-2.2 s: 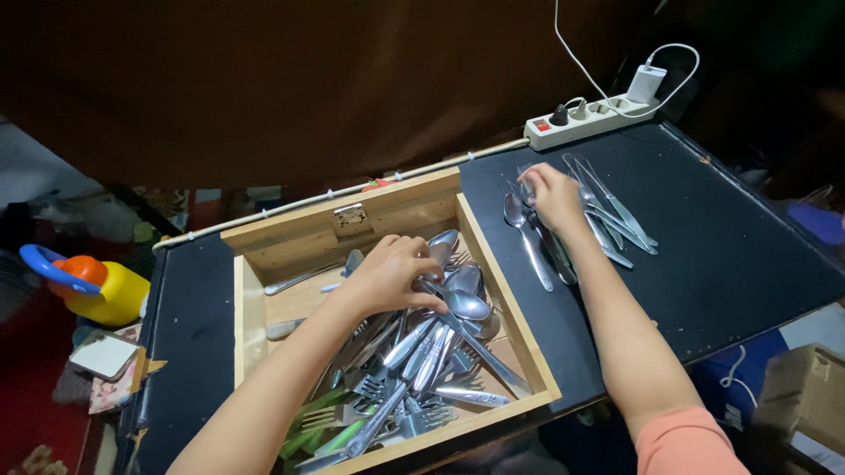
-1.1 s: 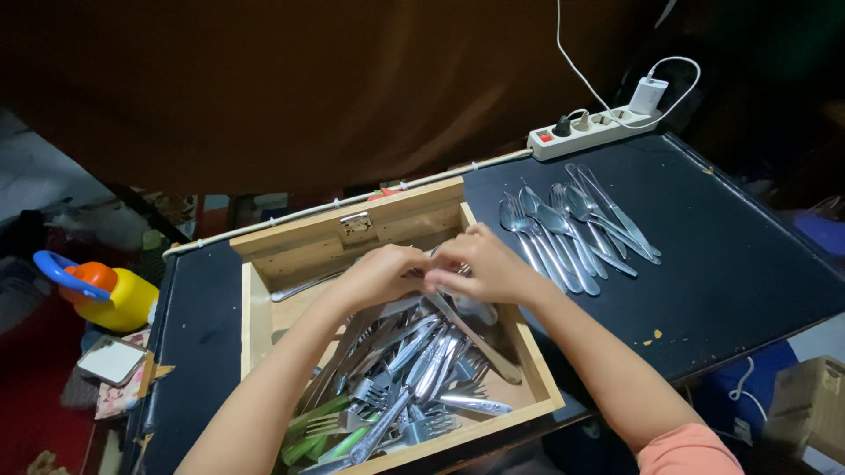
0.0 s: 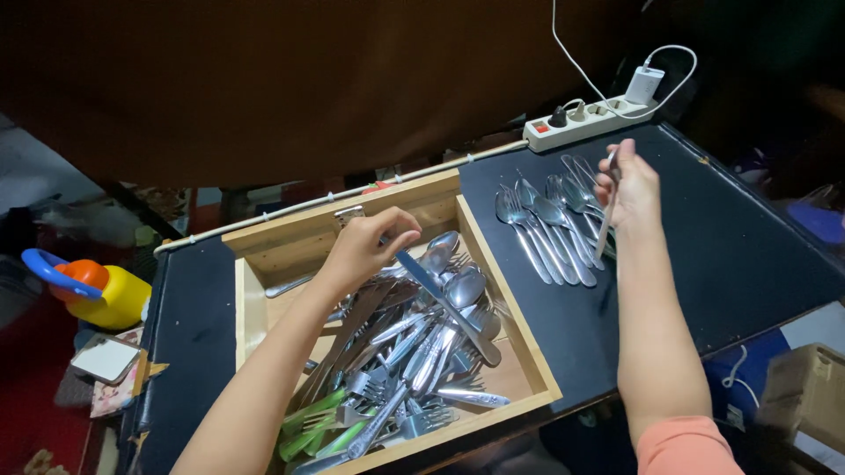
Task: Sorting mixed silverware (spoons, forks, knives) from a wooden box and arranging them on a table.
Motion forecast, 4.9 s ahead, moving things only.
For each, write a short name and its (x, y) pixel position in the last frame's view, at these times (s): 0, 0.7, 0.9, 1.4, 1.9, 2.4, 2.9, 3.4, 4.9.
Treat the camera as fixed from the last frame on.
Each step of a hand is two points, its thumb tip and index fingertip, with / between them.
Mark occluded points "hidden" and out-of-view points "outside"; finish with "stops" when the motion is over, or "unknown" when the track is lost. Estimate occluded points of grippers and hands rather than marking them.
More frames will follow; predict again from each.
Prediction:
steel table knife: (446, 306) (445, 301) (437, 288) (438, 283) (543, 253) (523, 240) (505, 230) hidden (514, 238)
steel tablespoon: hidden hidden hidden hidden hidden hidden (419, 274) (420, 275) (585, 196)
left hand: (415, 235)/(416, 228) (403, 215)/(404, 206) (388, 206)/(388, 196) (373, 193)/(371, 188) (383, 204)/(391, 199) (405, 229)/(413, 223) (424, 271)/(416, 253) (429, 279)/(414, 264) (425, 269)/(412, 233)
right hand: (633, 136)/(613, 148) (578, 172)/(590, 154) (520, 167)/(507, 159) (425, 272)/(396, 262) (528, 186)/(528, 169) (480, 222)/(482, 208) (493, 216)/(496, 201) (442, 230)/(434, 222) (573, 169)/(579, 171)

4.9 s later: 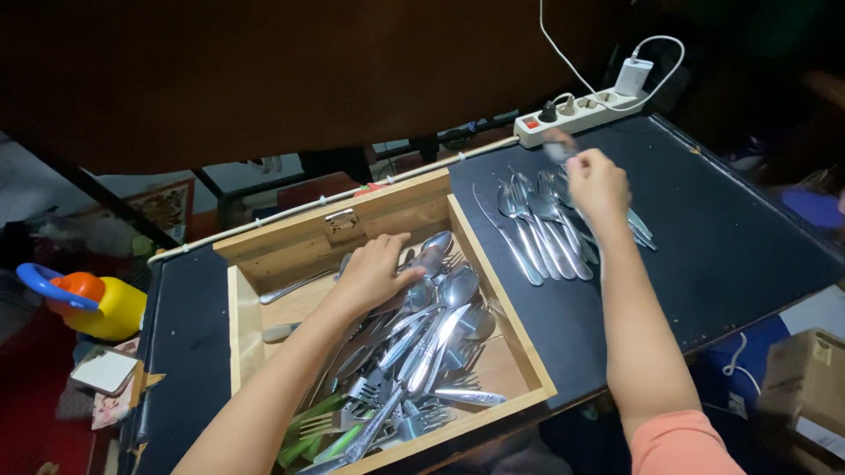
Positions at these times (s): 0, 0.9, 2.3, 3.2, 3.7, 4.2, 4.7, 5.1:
steel tablespoon: (581, 191) (569, 216) (579, 226) stops
steel fork: hidden (390, 273) (442, 229) (643, 203) stops
steel fork: hidden hidden hidden (395, 267) (411, 228) (468, 225) (570, 194) (573, 223)
left hand: (421, 272)/(407, 236) (401, 258)/(408, 247) (430, 231)/(436, 199) (401, 260)/(390, 262) (402, 234)/(388, 245) (455, 253)/(444, 270) (433, 268)/(419, 235) (424, 275)/(413, 268)
right hand: (568, 164)/(574, 166) (550, 196)/(563, 189) (431, 212)/(422, 225) (633, 183)/(632, 173) (620, 172)/(632, 169) (464, 205)/(431, 211) (548, 166)/(563, 128) (554, 200)/(546, 163)

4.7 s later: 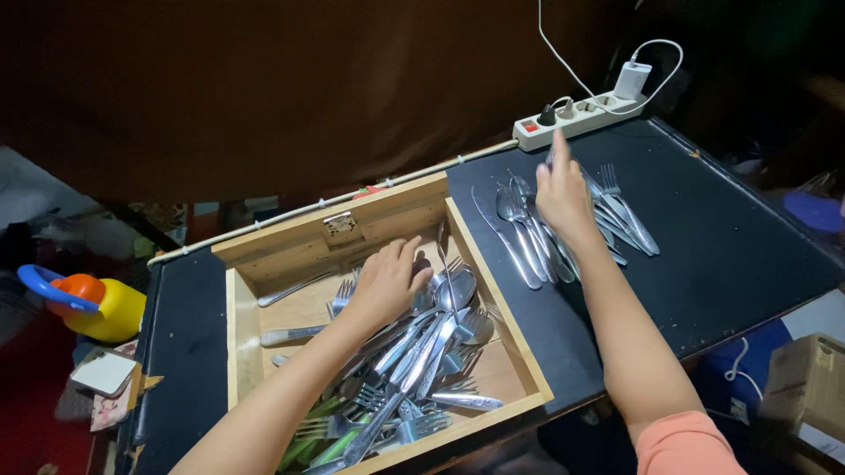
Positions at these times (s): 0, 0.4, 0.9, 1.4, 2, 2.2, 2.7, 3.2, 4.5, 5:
steel fork: (565, 198) (569, 226) (574, 228) stops
steel spoon: hidden (405, 288) (397, 273) (427, 261) (520, 200) (589, 178) (634, 200) stops
steel spoon: hidden hidden hidden hidden hidden hidden hidden (409, 279) (459, 225) (516, 233)
left hand: (429, 270)/(416, 238) (421, 278)/(410, 271) (403, 249)/(403, 247) (423, 242)/(433, 237) (430, 237)/(428, 219) (430, 261)/(411, 237) (435, 284)/(422, 279) (417, 274)/(422, 270) (447, 254)/(461, 257) (428, 268)/(416, 248)
right hand: (543, 170)/(557, 133) (550, 203)/(542, 167) (527, 178)/(533, 160) (447, 232)/(425, 227) (536, 157)/(517, 166) (589, 133)/(575, 149) (621, 193)/(627, 171) (611, 185)/(622, 184) (482, 181)/(473, 190) (508, 181)/(506, 196)

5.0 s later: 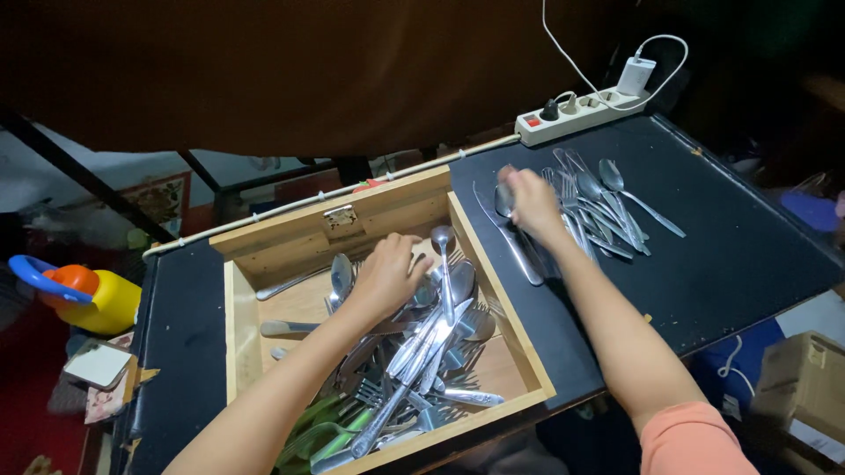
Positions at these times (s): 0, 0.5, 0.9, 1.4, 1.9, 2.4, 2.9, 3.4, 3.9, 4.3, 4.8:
steel spoon: (519, 227) (494, 229) stops
steel spoon: hidden hidden (406, 296) (402, 278) (420, 281) (561, 205) (524, 221) hidden hidden hidden hidden
steel tablespoon: hidden hidden hidden hidden hidden (416, 294) (416, 294) (411, 265) (422, 265) (492, 214) (521, 213)
left hand: (429, 261)/(417, 241) (434, 274)/(422, 272) (435, 301)/(416, 274) (429, 272)/(410, 258) (431, 245)/(431, 263) (442, 294)/(435, 278) (436, 284)/(432, 266) (411, 234)/(412, 217) (430, 238)/(436, 223) (423, 230)/(441, 231) (437, 279)/(422, 253)
right hand: (511, 173)/(509, 189) (473, 206)/(483, 181) (484, 212)/(488, 184) (467, 190)/(453, 177) (432, 279)/(445, 254) (561, 129)/(554, 162) (486, 206)/(497, 170) (452, 212)/(438, 204) (446, 226)/(437, 216) (488, 179)/(476, 188) (504, 169)/(519, 190)

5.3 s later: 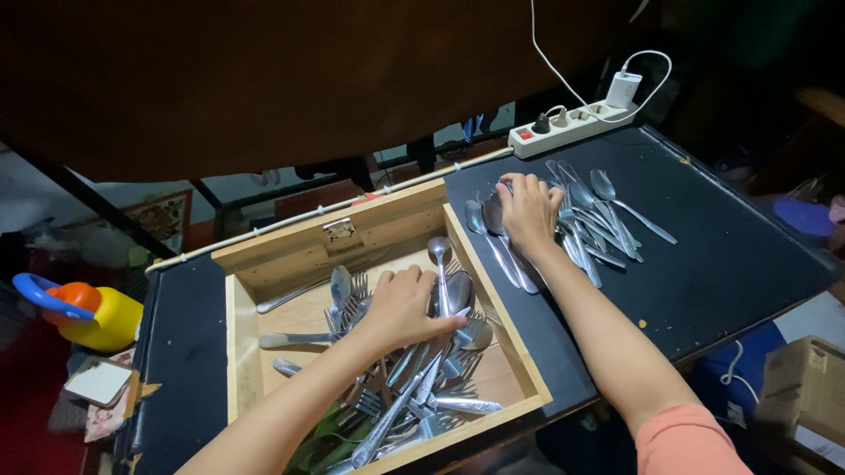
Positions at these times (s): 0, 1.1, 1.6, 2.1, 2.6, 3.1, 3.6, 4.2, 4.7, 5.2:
slim steel spoon: (425, 317) (437, 254) (547, 218) (495, 262) (493, 282) stops
long-handled small spoon: (442, 281) (424, 280) (412, 258) (409, 235) (440, 234) (586, 196) (622, 206) (634, 217) stops
steel spoon: hidden hidden hidden hidden hidden hidden hidden (434, 335) (430, 337) (442, 272)
left hand: (465, 319)/(434, 284) (427, 283)/(420, 280) (407, 263)/(407, 273) (402, 242)/(399, 268) (422, 246)/(425, 274) (434, 286)/(423, 263) (431, 310)/(418, 291) (429, 307)/(412, 300) (414, 311)/(404, 303) (414, 305)/(409, 298)
right hand: (496, 184)/(506, 182) (438, 250)/(446, 247) (570, 156)/(551, 162) (481, 210)/(482, 207) (461, 205)/(446, 205) (585, 142)/(576, 155) (606, 185)/(605, 159) (509, 178)/(504, 168) (445, 309)/(453, 285) (458, 226)/(458, 223)

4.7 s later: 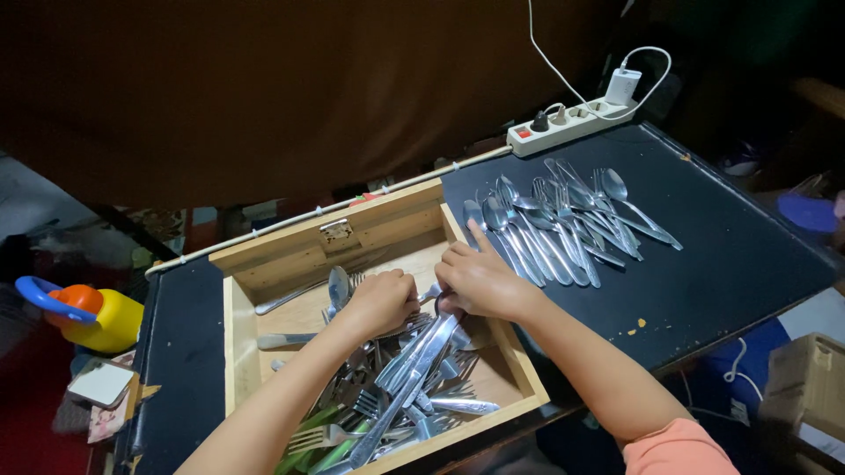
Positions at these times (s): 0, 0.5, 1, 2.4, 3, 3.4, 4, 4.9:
steel spoon: (430, 336) (441, 271) (606, 199) (628, 227) stops
steel fork: (417, 300) (421, 294) (418, 282) (574, 176) (599, 212) (604, 215) (615, 221) (615, 221)
steel tablespoon: hidden hidden hidden (430, 330) (431, 328) (427, 323) (434, 283) (590, 203)
left hand: (414, 310)/(404, 302) (414, 304)/(409, 298) (414, 292)/(410, 290) (448, 298)/(444, 267) (445, 310)/(438, 295) (440, 301)/(431, 299) (435, 269)/(434, 269) (464, 315)/(462, 281)
right hand: (444, 308)/(452, 284) (457, 225)/(456, 222) (587, 142)/(585, 166) (579, 142)/(577, 121) (560, 179)/(588, 168) (532, 170)/(532, 158) (435, 243)/(442, 249) (568, 151)/(580, 177)

